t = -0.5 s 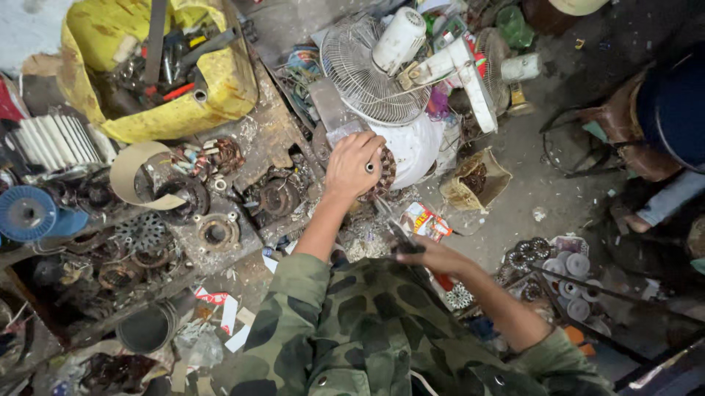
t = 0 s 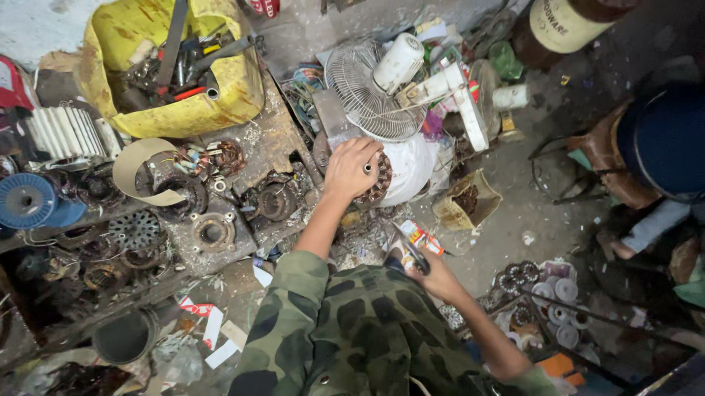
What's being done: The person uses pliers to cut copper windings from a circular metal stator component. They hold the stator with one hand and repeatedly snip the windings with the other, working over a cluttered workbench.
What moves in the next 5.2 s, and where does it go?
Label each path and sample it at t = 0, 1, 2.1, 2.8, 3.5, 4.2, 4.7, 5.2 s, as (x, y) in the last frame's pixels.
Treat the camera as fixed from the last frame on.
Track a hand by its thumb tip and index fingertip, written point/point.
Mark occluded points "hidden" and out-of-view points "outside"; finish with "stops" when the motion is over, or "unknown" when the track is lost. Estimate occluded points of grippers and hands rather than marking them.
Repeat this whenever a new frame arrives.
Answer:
pliers with red and black handles: (416, 255) (437, 230) (421, 230) (440, 229) (438, 229) (418, 229) (435, 224) (426, 230)
right hand: (408, 271)/(417, 251) (423, 238)/(429, 245) (416, 246)/(424, 236) (435, 248)/(436, 248) (430, 246)/(431, 247) (410, 244)/(418, 227) (419, 235)/(427, 239) (420, 246)/(425, 232)

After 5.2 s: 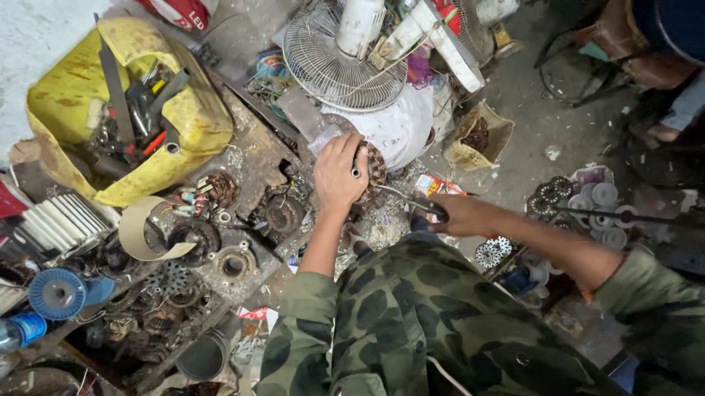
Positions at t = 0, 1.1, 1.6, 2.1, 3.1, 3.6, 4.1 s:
pliers with red and black handles: (432, 209) (477, 213) (432, 227) (427, 227) (420, 222) (424, 223) (432, 216)
left hand: (365, 147)/(358, 134) (351, 154)/(344, 140) (355, 159)/(353, 141) (357, 158)/(355, 142) (358, 157)/(358, 142) stops
right hand: (430, 229)/(431, 210) (467, 211)/(465, 200) (428, 245)/(426, 244) (419, 236)/(419, 242) (413, 239)/(409, 212) (421, 241)/(418, 216) (420, 232)/(419, 212)

